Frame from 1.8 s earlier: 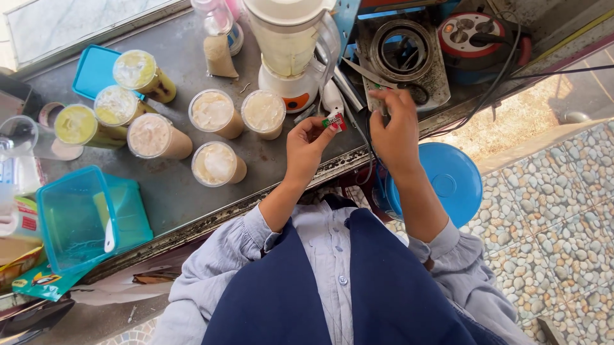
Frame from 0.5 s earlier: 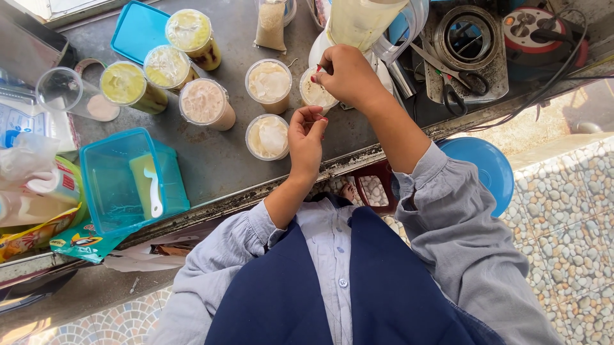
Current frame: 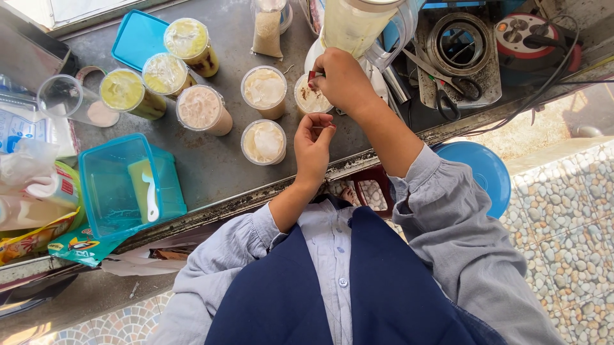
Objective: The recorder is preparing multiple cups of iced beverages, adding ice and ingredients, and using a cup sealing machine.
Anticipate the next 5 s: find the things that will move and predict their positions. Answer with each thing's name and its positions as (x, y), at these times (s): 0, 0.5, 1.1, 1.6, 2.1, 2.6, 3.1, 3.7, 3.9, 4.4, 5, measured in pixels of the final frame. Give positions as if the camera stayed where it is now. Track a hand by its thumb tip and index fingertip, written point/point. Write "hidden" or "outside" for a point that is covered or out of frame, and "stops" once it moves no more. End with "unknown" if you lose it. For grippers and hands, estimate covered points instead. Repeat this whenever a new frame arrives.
small red, white and green sachet: (313, 78) (315, 85) (396, 114) (388, 136) (383, 133) (377, 129) stops
small red, white and green sachet: hidden hidden hidden hidden hidden hidden (483, 17) (443, 31) (437, 36) (431, 69) (385, 96)
small red, white and green sachet: hidden hidden hidden hidden hidden outside outside outside outside (414, 56) (374, 95)
black-handled scissors: (437, 79) (437, 79) (437, 79) (437, 79) (437, 79) (437, 79) hidden hidden hidden hidden (449, 70)
left hand: (332, 127)/(330, 119) (342, 122)/(340, 117) (398, 118)/(391, 104) (392, 131)/(394, 125) (396, 139)/(387, 126) (445, 110)/(428, 109) (490, 40)/(476, 20) (452, 36)/(450, 37) (438, 40)/(442, 40) (426, 61)/(435, 60) (381, 93)/(387, 97)
right hand: (310, 83)/(320, 74) (311, 91)/(325, 83) (413, 104)/(414, 104) unknown

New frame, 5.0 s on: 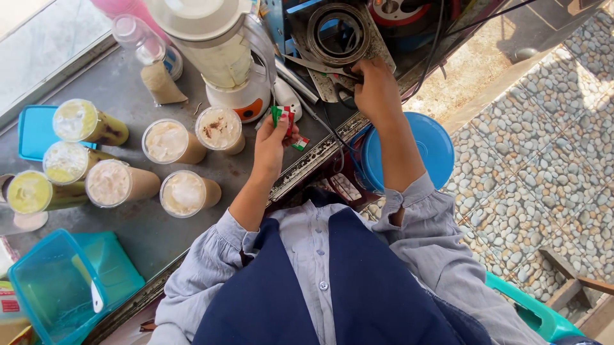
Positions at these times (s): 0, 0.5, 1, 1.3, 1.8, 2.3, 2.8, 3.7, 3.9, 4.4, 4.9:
small red, white and green sachet: (285, 118) (281, 121) (294, 130) (295, 136) (291, 143) (293, 157) (272, 154) (244, 145) (229, 147) (173, 164) (146, 180)
small red, white and green sachet: (281, 116) (279, 120) (293, 127) (294, 133) (291, 141) (293, 155) (273, 153) (246, 144) (232, 145) (180, 159) (155, 176)
black-handled scissors: (333, 73) (339, 82) (324, 143) (320, 148) (312, 154) (308, 160) (310, 143) (231, 167) (210, 174) stops
left hand: (279, 117)/(287, 118) (278, 122)/(288, 125) (293, 133)/(301, 133) (297, 138)/(302, 141) (296, 148)/(300, 146) (296, 158)/(300, 157) (270, 154)/(279, 147) (240, 146)/(241, 138) (225, 148)/(227, 142) (164, 170)/(162, 157) (129, 184)/(136, 170)
right hand: (361, 87)/(354, 69) (354, 101)/(348, 77) (323, 176)/(329, 142) (319, 179)/(322, 146) (315, 185)/(318, 153) (313, 184)/(313, 159) (324, 154)/(314, 137) (259, 147)/(255, 142) (246, 150)/(240, 146) (184, 160)/(180, 160) (155, 174)/(152, 170)

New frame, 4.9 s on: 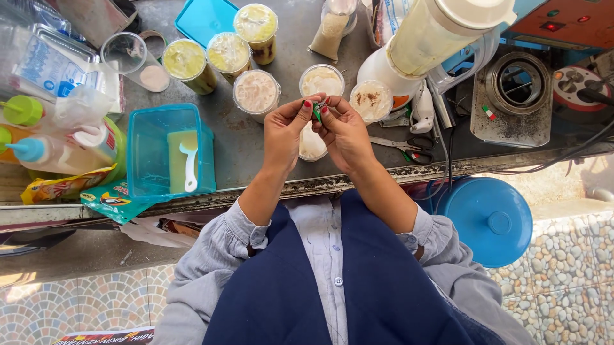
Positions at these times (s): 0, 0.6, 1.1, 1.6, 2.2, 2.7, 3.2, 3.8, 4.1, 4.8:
small red, white and green sachet: (316, 108) (279, 91) (274, 94) (283, 94) (302, 104) (321, 119) (301, 124) (296, 120) (300, 116) (397, 125)
small red, white and green sachet: (319, 109) (321, 68) (316, 64) (316, 64) (369, 148) hidden hidden (345, 164) stops
left hand: (308, 103)/(317, 96) (276, 89)/(285, 82) (276, 94)/(284, 88) (283, 95)/(290, 89) (304, 103)/(303, 97) (318, 119)/(317, 109) (287, 108)/(287, 100) (288, 113)/(289, 106) (289, 116)/(289, 108) (303, 108)/(304, 102)
right hand: (325, 108)/(322, 103) (324, 71)/(326, 60) (320, 67)/(324, 56) (316, 66)/(322, 61) (381, 124)/(381, 106) (330, 118)/(327, 113) (301, 127)/(311, 123) (298, 124)/(310, 122) (302, 120)/(314, 114) (403, 109)/(399, 113)

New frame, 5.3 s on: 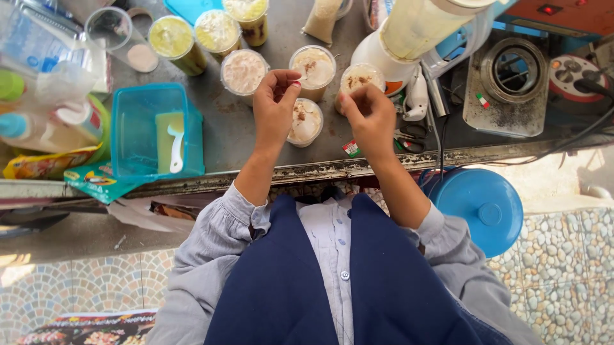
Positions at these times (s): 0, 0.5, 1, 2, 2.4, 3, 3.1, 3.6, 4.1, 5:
teal plastic container: (156, 132) (156, 132) (160, 130) (173, 84) (232, 40) (227, 13) (227, 15) (238, 19) (250, 21) (301, 21)
white plastic scoop: (176, 148) (176, 148) (168, 137) (187, 97) (238, 39) (332, 36) (334, 46) (333, 53) (347, 58) (403, 77)
left hand: (296, 84)/(298, 78) (186, 120)/(184, 117) (176, 169)/(93, 185) (218, 125)/(123, 129) (267, 85)/(183, 50) (256, 57)/(159, 1) (256, 57)/(166, 1) (267, 60)/(176, 4) (286, 64)/(195, 7) (338, 71)/outside
right hand: (344, 95)/(347, 103) (192, 113)/(196, 117) (169, 160)/(174, 140) (217, 101)/(215, 92) (281, 59)/(276, 52) (367, 67)/(363, 57) (363, 74)/(362, 64) (360, 76)/(358, 70) (378, 87)/(375, 80) (425, 108)/(426, 99)

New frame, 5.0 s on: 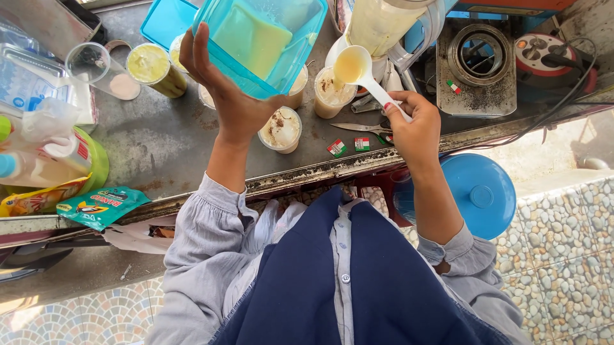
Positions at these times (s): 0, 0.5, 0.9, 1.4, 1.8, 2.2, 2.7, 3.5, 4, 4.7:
teal plastic container: (259, 42) (234, 48) (211, 55) (197, 60) (196, 58) (197, 56) (197, 55) (201, 55) (195, 55) (194, 55)
white plastic scoop: (365, 79) (352, 79) (291, 120) (294, 114) (301, 110) (291, 113) (294, 112) (295, 62) (298, 57) (209, 31)
left hand: (296, 84)/(201, 32) (273, 87)/(173, 43) (256, 88)/(142, 51) (239, 89)/(125, 62) (237, 84)/(124, 60) (238, 82)/(125, 56) (239, 85)/(124, 55) (245, 86)/(130, 56) (238, 84)/(121, 57) (236, 82)/(120, 54)
right hand: (388, 105)/(388, 96) (380, 105)/(377, 96) (328, 143)/(324, 127) (327, 137)/(324, 123) (333, 131)/(330, 121) (328, 138)/(324, 121) (329, 134)/(325, 123) (321, 87)/(319, 76) (325, 80)/(324, 73) (255, 35)/(252, 13)

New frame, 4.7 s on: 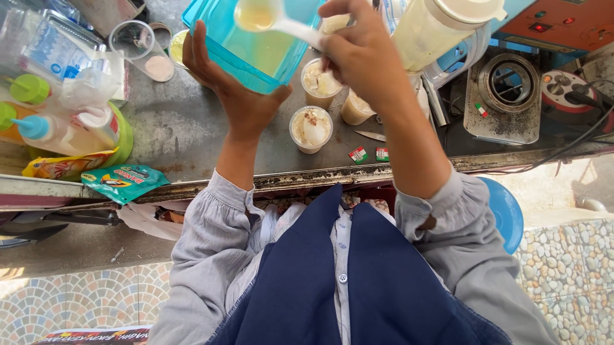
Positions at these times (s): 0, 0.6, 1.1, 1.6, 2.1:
teal plastic container: (257, 42) (158, 100) (158, 135) (158, 125) (158, 125)
white plastic scoop: (276, 21) (188, 107) (175, 143) (175, 134) (175, 134)
left hand: (293, 75)/(201, 28) (197, 133)/(104, 141) (195, 156)/(118, 170) (246, 135)/(237, 122) (304, 95)/(306, 85)
right hand: (327, 32)/(327, 11) (246, 80)/(239, 89) (201, 128)/(196, 125) (250, 99)/(243, 88) (302, 145)/(332, 94)

